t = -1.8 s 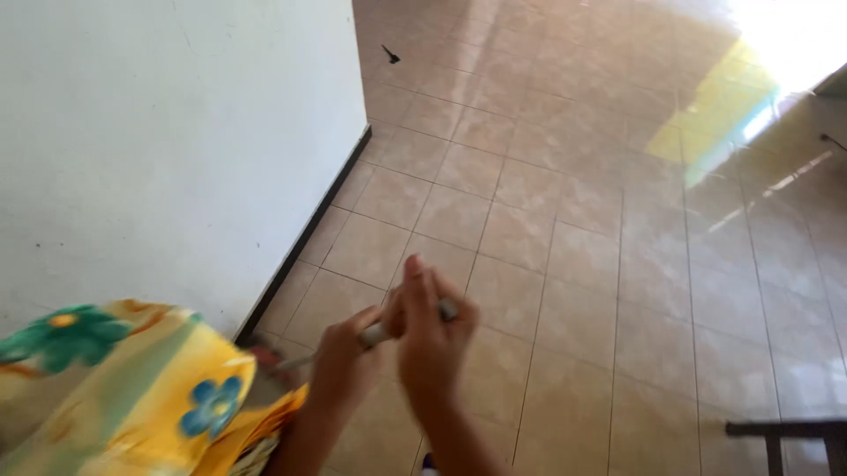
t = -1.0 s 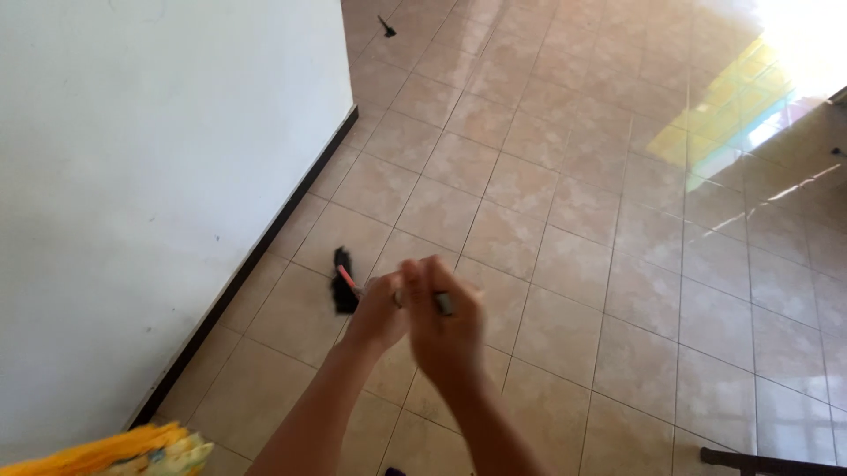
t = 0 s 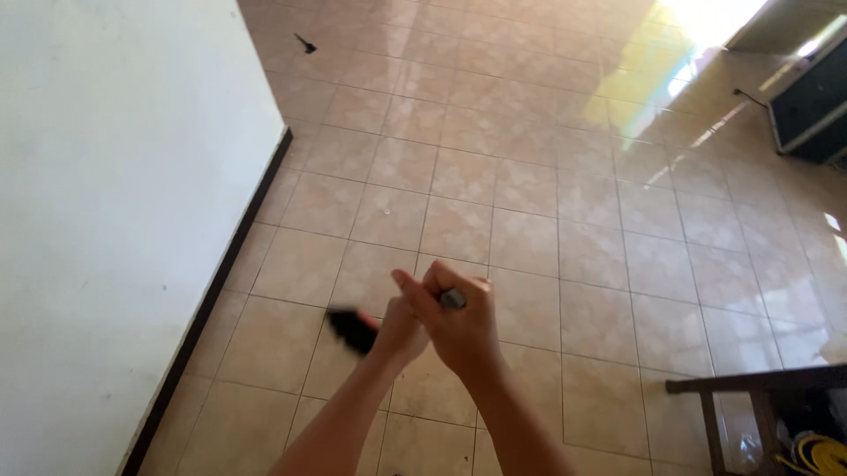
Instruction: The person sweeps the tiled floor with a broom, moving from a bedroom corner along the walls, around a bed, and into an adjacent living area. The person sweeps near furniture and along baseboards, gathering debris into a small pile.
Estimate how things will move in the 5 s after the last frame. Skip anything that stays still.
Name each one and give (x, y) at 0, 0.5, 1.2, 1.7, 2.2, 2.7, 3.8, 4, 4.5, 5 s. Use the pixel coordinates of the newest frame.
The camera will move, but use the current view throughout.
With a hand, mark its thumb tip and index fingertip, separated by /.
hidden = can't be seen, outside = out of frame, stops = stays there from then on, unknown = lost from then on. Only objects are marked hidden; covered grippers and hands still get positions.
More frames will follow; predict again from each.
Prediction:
broom with white handle and red-black head: (380, 328) (383, 292) (377, 345) (403, 252) (491, 425) (508, 273) (753, 428) (732, 375) outside (791, 391)
left hand: (441, 301)/(440, 310) (495, 330)/(506, 337) (397, 371)/(403, 374) (424, 301)/(436, 310) (537, 453)/(541, 456) (500, 317)/(513, 320) (706, 474)/(709, 472) (709, 424)/(715, 432) outside (778, 451)/(782, 459)
right hand: (405, 274)/(435, 306) (554, 252)/(526, 311) (401, 282)/(383, 312) (428, 320)/(415, 338) (546, 396)/(528, 395) (532, 333)/(526, 344) (827, 467)/outside outside/(838, 470) outside outside

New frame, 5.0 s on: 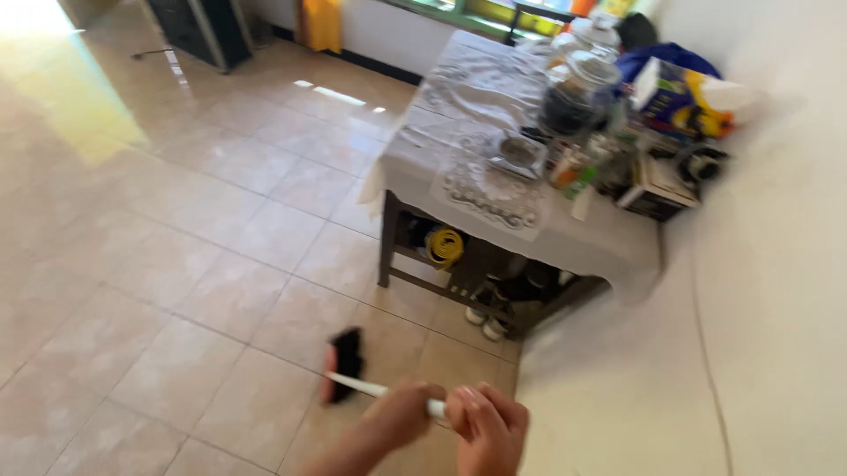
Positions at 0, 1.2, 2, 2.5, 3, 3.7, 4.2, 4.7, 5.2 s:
broom with white handle and red-black head: (379, 391) (289, 288) (271, 248) (99, 262) (135, 364) outside outside outside outside
left hand: (436, 412)/(443, 411) (340, 288)/(341, 280) (308, 262)/(311, 257) (179, 215)/(183, 218) (146, 326)/(154, 332) outside outside/(25, 468) outside outside
right hand: (469, 390)/(478, 426) (340, 257)/(357, 268) (263, 204)/(279, 212) (152, 139)/(171, 160) (26, 285)/(57, 279) outside outside outside outside

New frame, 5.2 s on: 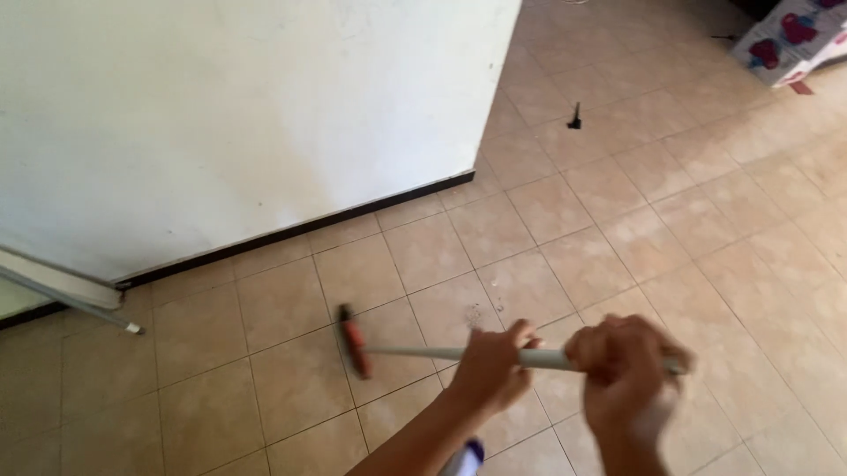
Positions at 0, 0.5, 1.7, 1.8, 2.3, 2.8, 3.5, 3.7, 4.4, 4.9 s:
broom with white handle and red-black head: (453, 354) (474, 322) (615, 320) (645, 307) (577, 203) (453, 187) (550, 106) (506, 123) (617, 84) (531, 68)
left hand: (544, 355)/(540, 353) (537, 323)/(532, 310) (672, 356)/(688, 359) (692, 350)/(713, 346) (628, 240)/(641, 237) (491, 212)/(502, 214) (587, 147)/(592, 146) (553, 139)/(557, 140) (635, 126)/(649, 123) (561, 108)/(558, 113)
right hand: (613, 326)/(611, 364) (578, 302)/(573, 328) (763, 297)/(756, 322) (786, 297)/(767, 318) (715, 180)/(701, 204) (530, 165)/(525, 176) (626, 74)/(621, 86) (612, 105)/(596, 106) (662, 66)/(650, 78) (604, 65)/(593, 72)

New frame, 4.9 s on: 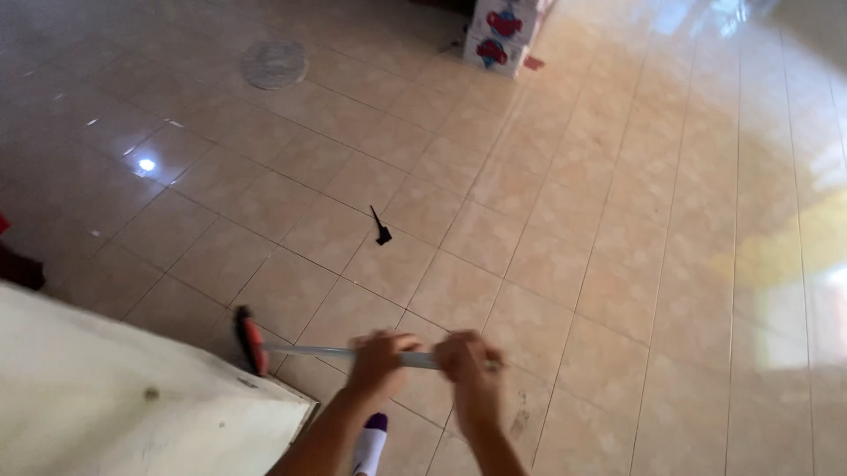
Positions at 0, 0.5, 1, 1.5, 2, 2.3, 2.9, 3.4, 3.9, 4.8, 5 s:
broom with white handle and red-black head: (341, 353) (403, 285) (438, 265) (476, 281) (577, 299) (559, 382) (712, 386) (636, 473) (751, 437) outside outside
left hand: (418, 348)/(417, 351) (458, 312)/(453, 269) (503, 312)/(496, 317) (526, 321)/(513, 327) (652, 356)/(621, 360) (636, 423)/(612, 433) (766, 447)/(730, 450) outside outside outside outside
right hand: (461, 336)/(453, 360) (456, 302)/(446, 318) (574, 285)/(557, 322) (555, 291)/(541, 313) (737, 352)/(712, 377) (746, 401)/(731, 419) outside outside outside outside outside

